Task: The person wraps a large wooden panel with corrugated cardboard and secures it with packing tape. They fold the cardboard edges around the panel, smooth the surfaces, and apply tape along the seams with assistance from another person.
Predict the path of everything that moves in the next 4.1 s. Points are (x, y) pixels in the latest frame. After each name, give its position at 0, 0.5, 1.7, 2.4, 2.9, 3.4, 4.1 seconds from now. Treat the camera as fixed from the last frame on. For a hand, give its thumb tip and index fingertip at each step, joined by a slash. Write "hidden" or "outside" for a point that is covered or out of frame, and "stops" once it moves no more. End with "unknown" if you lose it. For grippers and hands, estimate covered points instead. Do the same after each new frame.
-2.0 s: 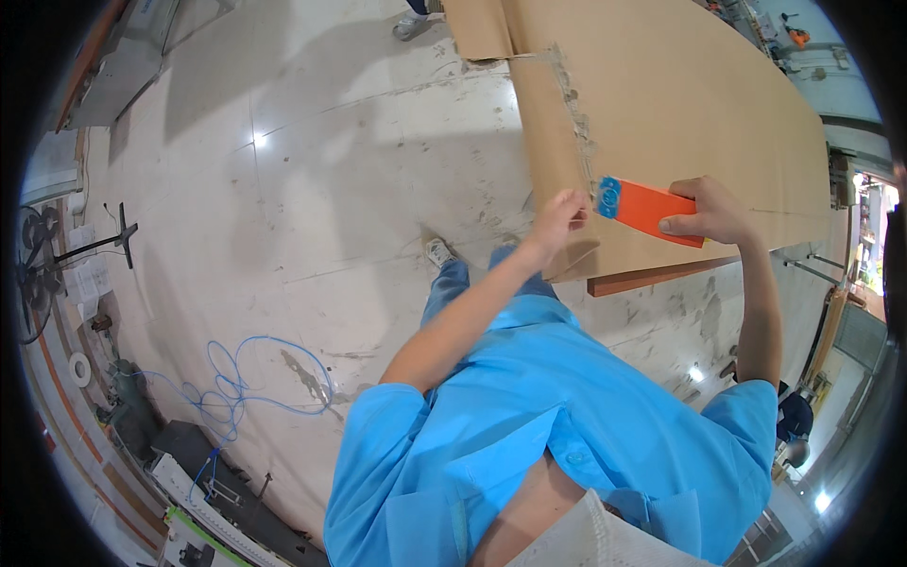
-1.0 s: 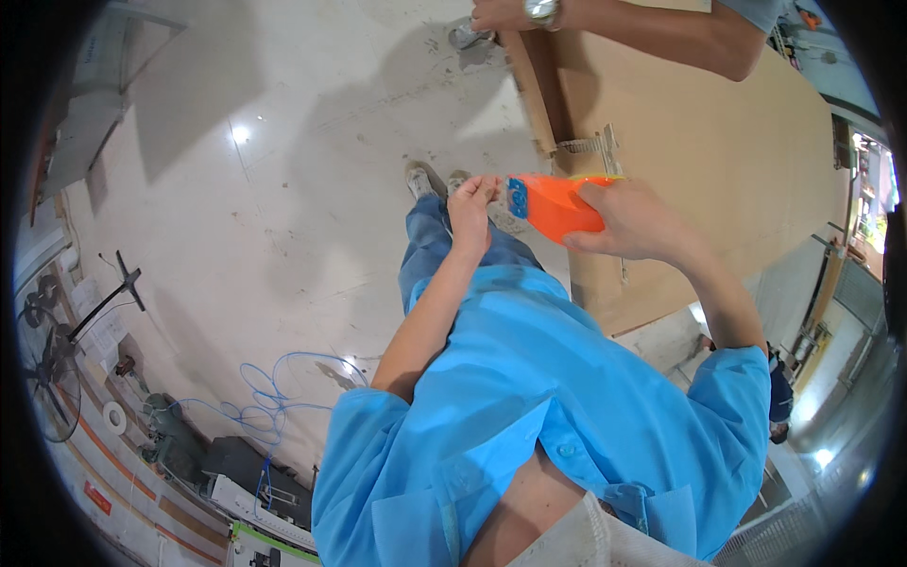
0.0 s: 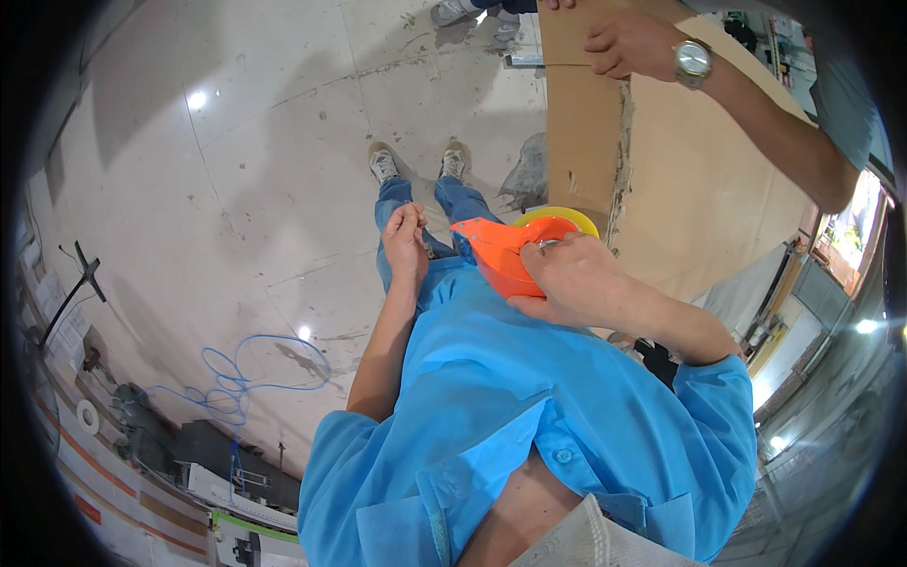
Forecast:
orange tape dispenser with yellow tape roll: (522, 251) (594, 218) (665, 196) (661, 185) (664, 198) (606, 125) (653, 97)
left hand: (408, 207)/(417, 206) (479, 172)/(487, 174) (581, 237)/(597, 193) (615, 216)/(626, 183) (601, 151)/(605, 161) (499, 88)/(504, 90) (494, 66)/(496, 65)
right hand: (522, 305)/(544, 262) (600, 258)/(622, 223) (679, 225)/(683, 202) (658, 204)/(670, 200) (670, 216)/(691, 213) (616, 146)/(636, 135) (677, 128)/(677, 104)

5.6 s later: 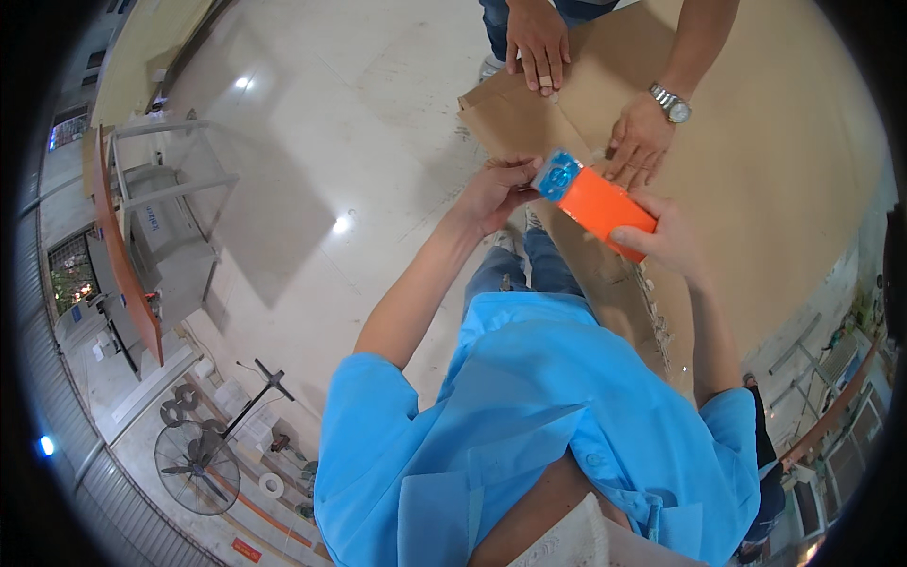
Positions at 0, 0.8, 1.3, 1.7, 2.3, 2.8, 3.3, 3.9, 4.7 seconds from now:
orange tape dispenser with yellow tape roll: (599, 206) (583, 131) (630, 235) (663, 371) (669, 423) (664, 429) (660, 407) (652, 397) hidden
left hand: (534, 154)/(548, 160) (499, 63)/(500, 70) (555, 94)/(519, 56) (595, 177)/(548, 128) (627, 250)/(589, 203) (634, 254)/(593, 208) (628, 257)/(592, 215) (660, 322)/(637, 284) (613, 352)/(619, 347)
right hand: (616, 232)/(619, 212) (577, 134)/(596, 141) (630, 254)/(635, 242) (662, 389)/(664, 375) (669, 445)/(669, 422) (665, 451)/(666, 428) (660, 431)/(663, 409) (652, 418)/(655, 407) (616, 338)/(612, 325)

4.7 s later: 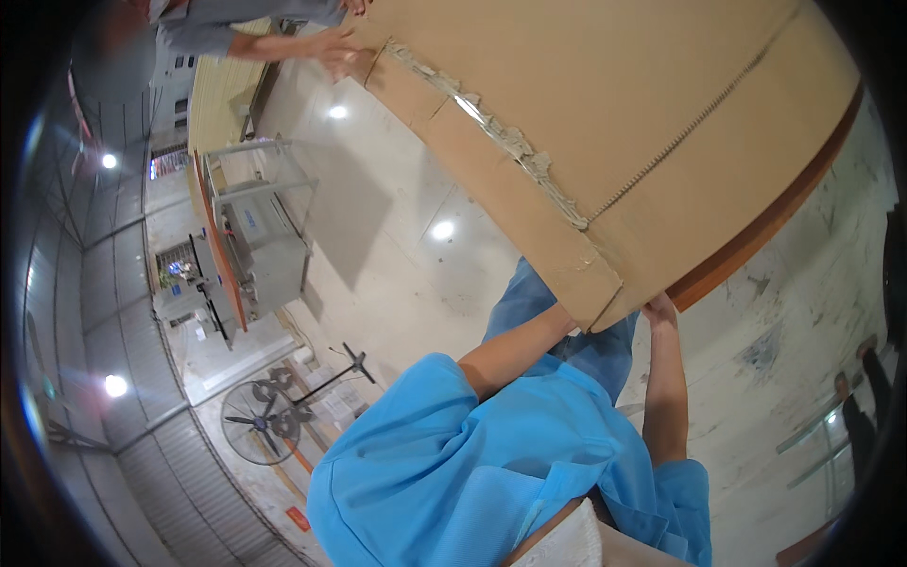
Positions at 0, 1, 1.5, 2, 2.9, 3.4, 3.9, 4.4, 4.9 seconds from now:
orange tape dispenser with yellow tape roll: hidden hidden hidden (453, 6) outside outside outside outside (311, 11)
left hand: (602, 272)/(614, 267) (537, 117)/(546, 112) (492, 71)/(499, 67) (401, 10)/(402, 3) (340, 3)/outside (384, 22)/(400, 14) (380, 21)/(392, 12) (389, 17)/(387, 5) (458, 34)/(430, 8)
right hand: (642, 277)/(638, 261) (545, 372)/(546, 372) (434, 116)/(444, 111) (458, 123)/(465, 123) outside outside outside (258, 36)/(264, 24) (611, 182)/(637, 174)

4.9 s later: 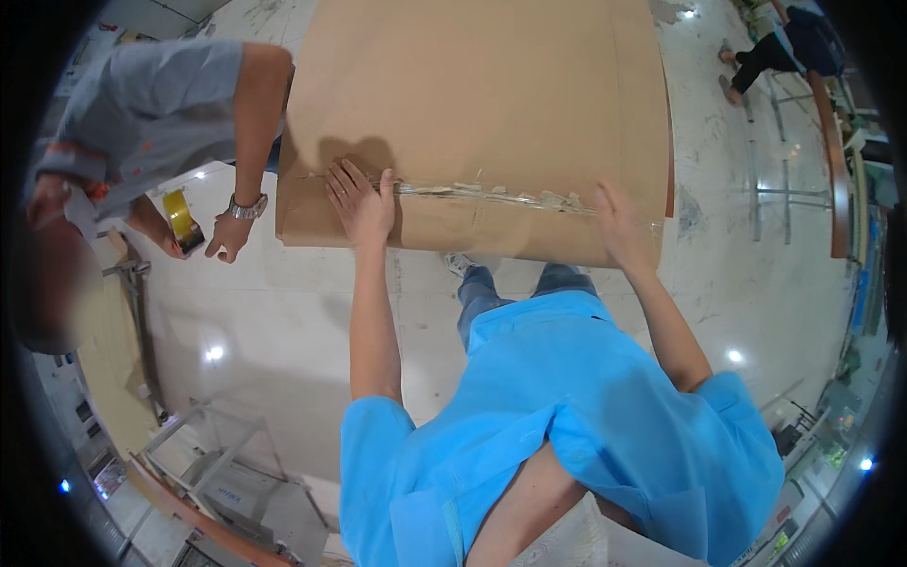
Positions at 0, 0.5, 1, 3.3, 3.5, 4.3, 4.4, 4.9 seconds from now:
left hand: (389, 169)/(342, 159) (632, 255)/(626, 242) (635, 300)/(622, 288) (689, 101)/(675, 99) (695, 50)/(682, 49) outside outside outside
right hand: (599, 193)/(599, 179) (668, 191)/(665, 171) (667, 287)/(666, 288) unknown

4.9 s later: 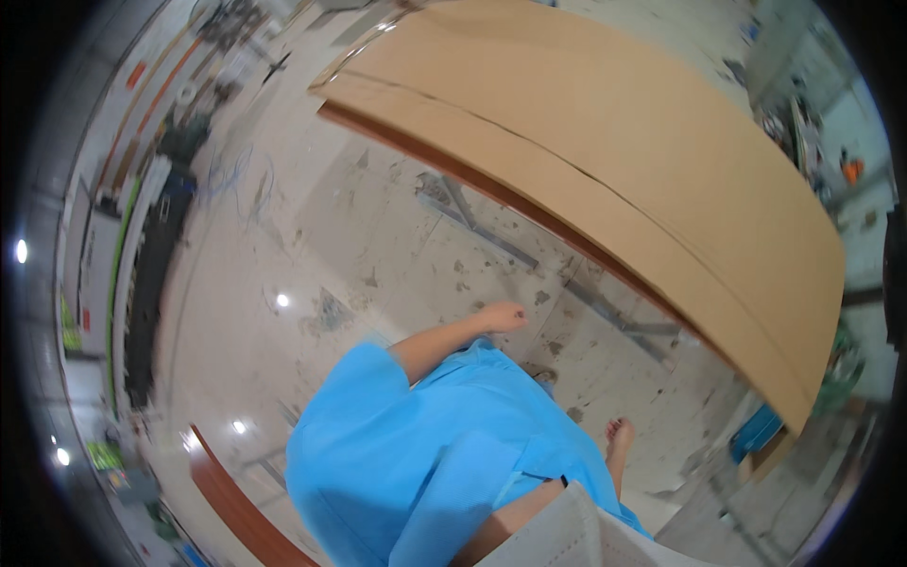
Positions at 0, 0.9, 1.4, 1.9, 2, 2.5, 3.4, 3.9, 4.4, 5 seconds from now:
large cardboard-wrapped panel: (638, 163) (638, 163) (638, 163) (638, 163) (638, 163) (429, 66) (438, 56) (441, 61) (432, 53) (415, 65)
left hand: (524, 324)/(520, 321) (337, 200)/(346, 203) (302, 190)/(308, 196) (328, 86)/(333, 93) (339, 83)/(344, 93) (351, 74)/(360, 85) (344, 71)/(353, 82) (335, 68)/(344, 80) (329, 66)/(337, 80) (319, 66)/(324, 79)
right hand: (619, 417)/(614, 418) (386, 230)/(399, 234) (314, 151)/(323, 155) (329, 123)/(331, 135) (330, 121)/(329, 133) (313, 161)/(318, 172) (345, 126)/(351, 132) (336, 133)/(354, 134) (342, 136)/(363, 131) (338, 142)/(357, 139)

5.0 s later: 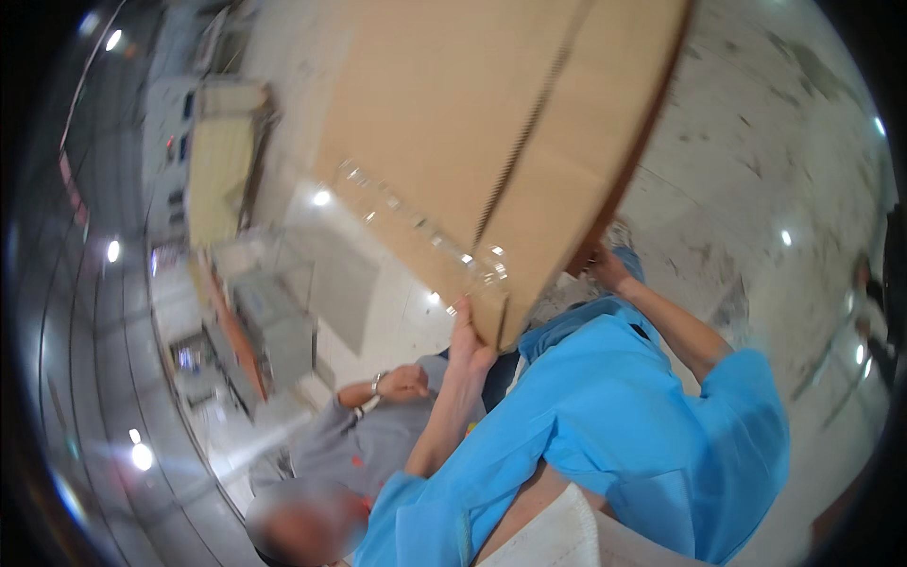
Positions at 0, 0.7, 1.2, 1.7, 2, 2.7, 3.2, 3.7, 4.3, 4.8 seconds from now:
large cardboard-wrapped panel: (496, 106) (491, 96) (513, 68) (456, 58) (445, 58) (501, 75) (473, 86) (392, 101) (359, 105) (359, 105)
left hand: (460, 298)/(484, 289) (487, 269)/(514, 264) (361, 196)/(389, 198) (341, 158)/(355, 150) (327, 155)/(342, 146) (329, 149)/(343, 144) (351, 160)/(365, 152) (350, 169)/(369, 163) (360, 171)/(377, 168) (362, 160)/(360, 137)
right hand: (588, 269)/(583, 240) (631, 279)/(630, 280) (592, 292)/(583, 289) (598, 296)/(602, 288) (590, 306)/(599, 294) (588, 300)/(578, 300) (609, 300)/(616, 300) (362, 203)/(369, 207) (380, 224)/(388, 239) (383, 232)/(391, 240)

